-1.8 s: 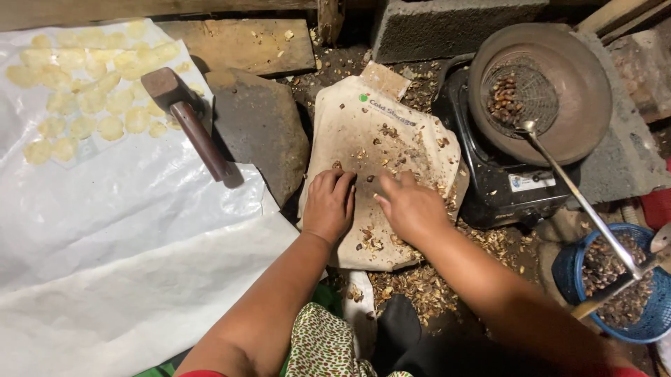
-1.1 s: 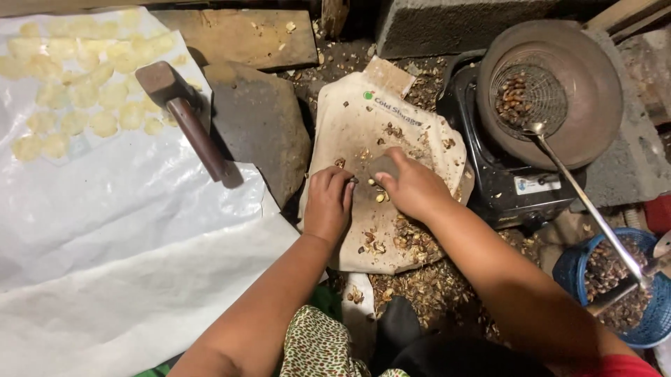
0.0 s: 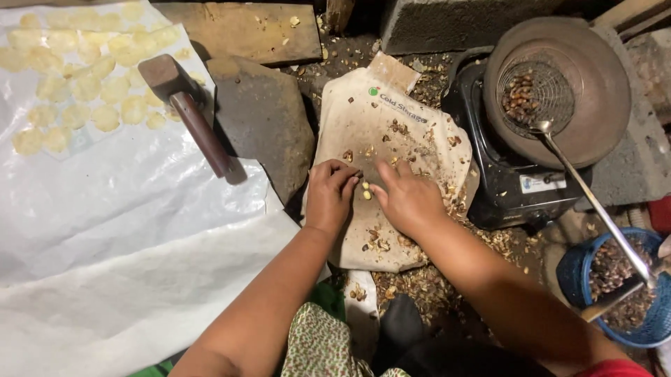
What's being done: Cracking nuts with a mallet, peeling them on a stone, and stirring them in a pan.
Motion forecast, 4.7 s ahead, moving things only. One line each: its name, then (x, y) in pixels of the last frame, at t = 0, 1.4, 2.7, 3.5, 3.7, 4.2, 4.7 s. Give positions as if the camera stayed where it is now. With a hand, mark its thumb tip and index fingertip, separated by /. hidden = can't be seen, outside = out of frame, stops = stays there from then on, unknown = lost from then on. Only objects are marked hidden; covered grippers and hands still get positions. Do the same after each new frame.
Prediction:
round grey stone: (374, 172) (367, 165) (379, 184) (367, 171) (382, 174) (432, 174) (432, 174)
left hand: (356, 184)/(356, 177) (342, 187)/(346, 178) (354, 182)/(350, 178) (376, 216)/(351, 173) (376, 215)/(350, 172) (369, 226)/(347, 184) (385, 236)/(378, 218)
right hand: (375, 193)/(380, 169) (368, 185)/(368, 158) (375, 200)/(371, 175) (369, 185)/(373, 162) (381, 188)/(380, 162) (405, 205)/(405, 203) (398, 226)/(387, 221)

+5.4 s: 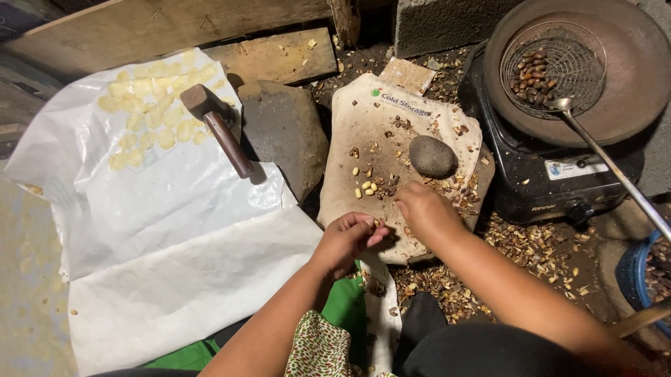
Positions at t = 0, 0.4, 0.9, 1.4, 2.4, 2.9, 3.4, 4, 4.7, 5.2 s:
handful of pale peeled kernels: (366, 188) (366, 188) (366, 188) (364, 195) (339, 226) (316, 200) (294, 220) (412, 302) (124, 175) (155, 167)
left hand: (370, 220)/(372, 221) (369, 237)/(372, 230) (332, 214)/(341, 206) (366, 201)/(359, 190) (332, 202)/(348, 205) (316, 176)/(323, 186) (286, 201)/(293, 209) (405, 277)/(422, 291) (108, 144)/(149, 126) (144, 167)/(152, 163)
right hand: (404, 202)/(399, 198) (395, 195)/(394, 192) (369, 194)/(364, 185) (381, 182)/(380, 179) (373, 202)/(368, 203) (463, 268)/(431, 247) (423, 285)/(421, 283) (429, 273)/(404, 286) (43, 164)/(56, 182) (190, 127)/(225, 103)

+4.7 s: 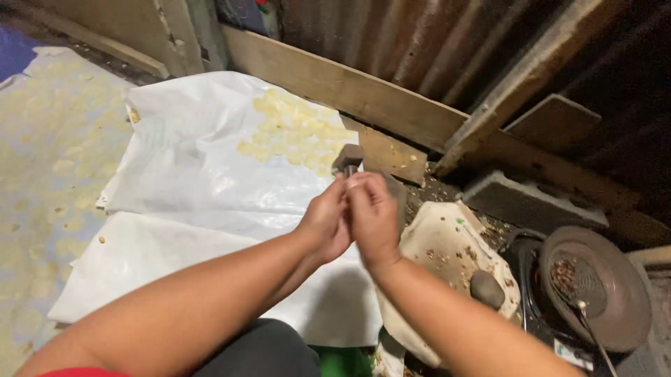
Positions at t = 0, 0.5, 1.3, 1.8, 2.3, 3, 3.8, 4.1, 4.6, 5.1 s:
brown mallet: (350, 165) (348, 177) (338, 133) (320, 172) (329, 147) (316, 192) (321, 112) (299, 181) (309, 149) (300, 163)
handful of pale peeled kernels: (347, 204) (281, 181) (299, 179) (268, 184) hidden hidden hidden hidden hidden hidden
left hand: (343, 178)/(368, 182) (282, 180)/(286, 180) (298, 181)/(296, 177) (270, 182)/(270, 178) (296, 184)/(294, 183) (269, 186)/(266, 176) (284, 178)/(279, 174) (259, 179)/(261, 175) (269, 173)/(270, 170) (257, 180)/(250, 172)
right hand: (354, 185)/(351, 198) (335, 177)/(363, 176) (320, 134)/(328, 144) (304, 172)/(321, 179) (314, 147)/(319, 154) (307, 187)/(325, 187) (302, 118)/(305, 123) (285, 182)/(303, 183) (287, 153)/(294, 155) (284, 165)/(300, 162)

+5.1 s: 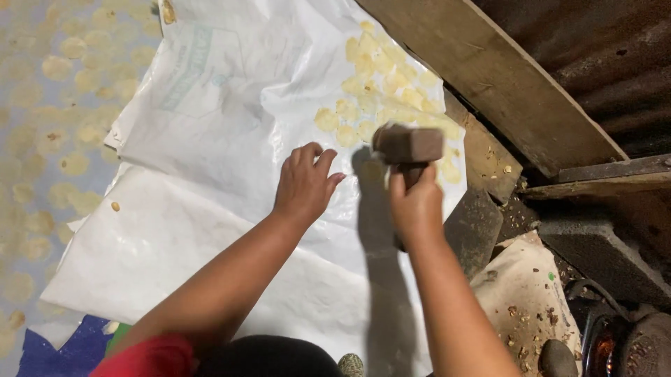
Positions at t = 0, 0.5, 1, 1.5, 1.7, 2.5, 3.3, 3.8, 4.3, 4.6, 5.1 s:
brown mallet: (410, 168) (384, 173) (384, 157) (447, 134) (379, 161) (401, 205) (402, 229) (402, 229) (402, 229) (401, 231) (513, 218)
left hand: (342, 172)/(333, 158) (317, 171)/(332, 157) (325, 163)/(329, 138) (328, 169)/(334, 162) (319, 156)/(324, 135) (324, 144)/(311, 117) (299, 137)/(304, 136) unknown
right hand: (394, 171)/(413, 168) (371, 179)/(389, 181) (375, 161)/(390, 159) (421, 135)/(430, 143) (365, 171)/(384, 168) (386, 212)/(403, 213) outside outside (409, 291)/(428, 285) (393, 239)/(407, 237) (483, 215)/(495, 216)

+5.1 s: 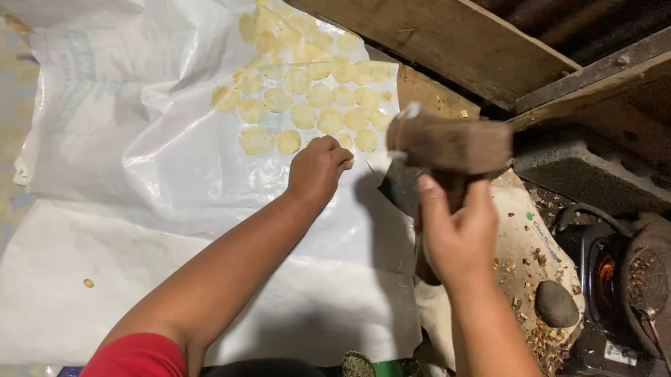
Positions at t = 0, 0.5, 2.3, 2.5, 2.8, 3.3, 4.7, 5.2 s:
brown mallet: (449, 176) (374, 153) (369, 213) stops
wire mesh skimmer: (648, 312) (648, 312) (648, 312) (648, 312) (648, 312) (648, 312) outside outside
perforated metal ladle: outside outside outside outside outside outside (665, 319) outside
left hand: (346, 165)/(346, 161) (301, 211)/(284, 173) unknown
right hand: (412, 183)/(428, 180) (355, 168)/(376, 168) (643, 289)/(641, 291) (654, 263)/(662, 273) outside outside outside outside

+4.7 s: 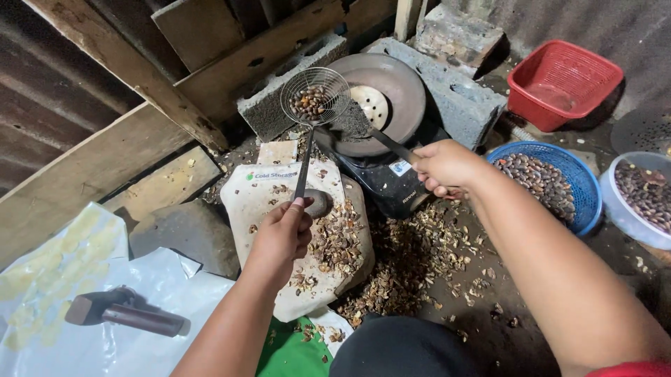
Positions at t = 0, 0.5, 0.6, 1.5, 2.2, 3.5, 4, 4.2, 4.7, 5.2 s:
wire mesh skimmer: (312, 124) (341, 138) (349, 140) (349, 167) (349, 167) (342, 149) (321, 132) (309, 119) (299, 112) (291, 109)
perforated metal ladle: (372, 130) (402, 94) (388, 100) (596, 212) (546, 226) (566, 212) (474, 122) (428, 110) (371, 137) (377, 94)
left hand: (297, 198)/(313, 202) (328, 199)/(339, 205) (335, 198)/(347, 205) outside outside (316, 195)/(329, 206) (289, 197)/(305, 207) (276, 193)/(296, 203) (264, 189)/(288, 197) (254, 194)/(281, 200)
right hand: (419, 164)/(420, 154) (442, 163)/(438, 139) (432, 173)/(424, 145) (579, 311)/(595, 286) (576, 307)/(574, 288) (641, 322)/(635, 285) (538, 203)/(534, 171) (456, 174)/(461, 150) (411, 169)/(416, 153) (412, 177)/(407, 144)

